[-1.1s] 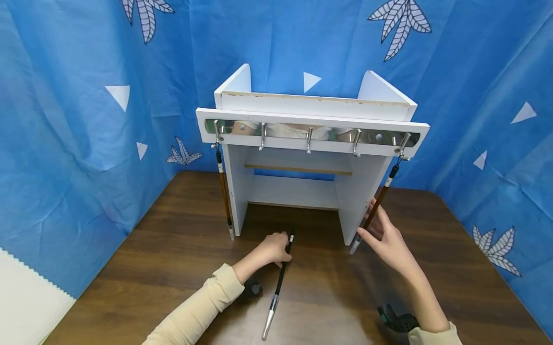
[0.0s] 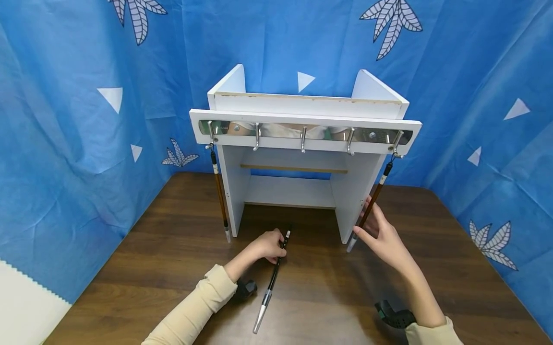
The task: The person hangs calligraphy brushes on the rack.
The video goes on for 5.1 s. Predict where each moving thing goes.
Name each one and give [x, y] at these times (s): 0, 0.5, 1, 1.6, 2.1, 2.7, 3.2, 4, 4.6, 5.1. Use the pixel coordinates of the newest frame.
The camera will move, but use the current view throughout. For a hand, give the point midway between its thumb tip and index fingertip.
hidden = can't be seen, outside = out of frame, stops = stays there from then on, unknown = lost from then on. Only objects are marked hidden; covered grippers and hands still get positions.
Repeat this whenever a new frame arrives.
black calligraphy brush: [273, 280] [273, 280] [276, 278] [280, 268] [281, 260] [281, 250] [283, 248] [284, 234] [287, 229] [292, 219]
left hand: [284, 251] [284, 248] [284, 244] [286, 234] [285, 228] [284, 222] [286, 223] [287, 216] [291, 211] [297, 202]

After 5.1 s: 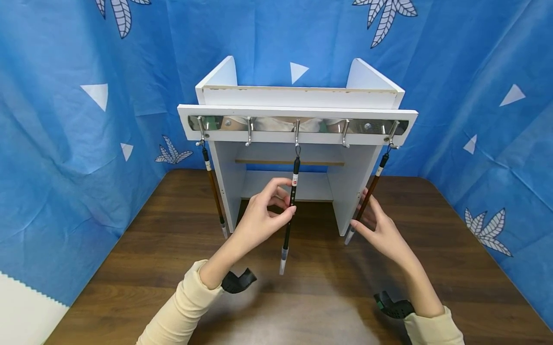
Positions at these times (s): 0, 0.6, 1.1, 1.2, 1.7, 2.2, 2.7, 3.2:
black calligraphy brush: [289, 217] [289, 214] [290, 214] [290, 214] [290, 210] [291, 202] [292, 196] [291, 194]
left hand: [294, 199] [294, 194] [294, 194] [294, 194] [294, 192] [294, 192] [292, 197] [284, 216]

